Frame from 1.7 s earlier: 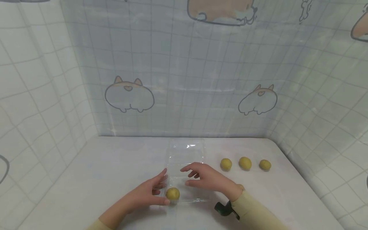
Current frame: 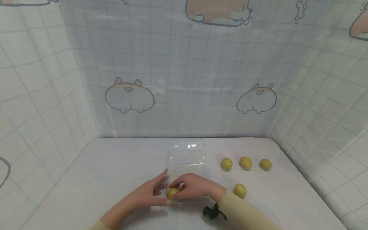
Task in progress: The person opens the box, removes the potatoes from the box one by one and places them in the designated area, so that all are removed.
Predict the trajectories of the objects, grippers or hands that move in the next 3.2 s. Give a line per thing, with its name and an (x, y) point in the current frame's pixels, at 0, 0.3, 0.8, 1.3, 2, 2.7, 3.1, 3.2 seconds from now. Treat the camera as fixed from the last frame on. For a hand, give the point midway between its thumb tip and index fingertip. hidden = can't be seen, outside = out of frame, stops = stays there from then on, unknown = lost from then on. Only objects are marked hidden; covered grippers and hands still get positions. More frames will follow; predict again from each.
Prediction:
small yellow potato: (173, 194) (176, 190) (183, 182) (196, 174) (223, 166) (243, 170) (251, 174) hidden
right hand: (166, 195) (168, 192) (175, 184) (189, 176) (215, 168) (236, 171) (244, 174) unknown

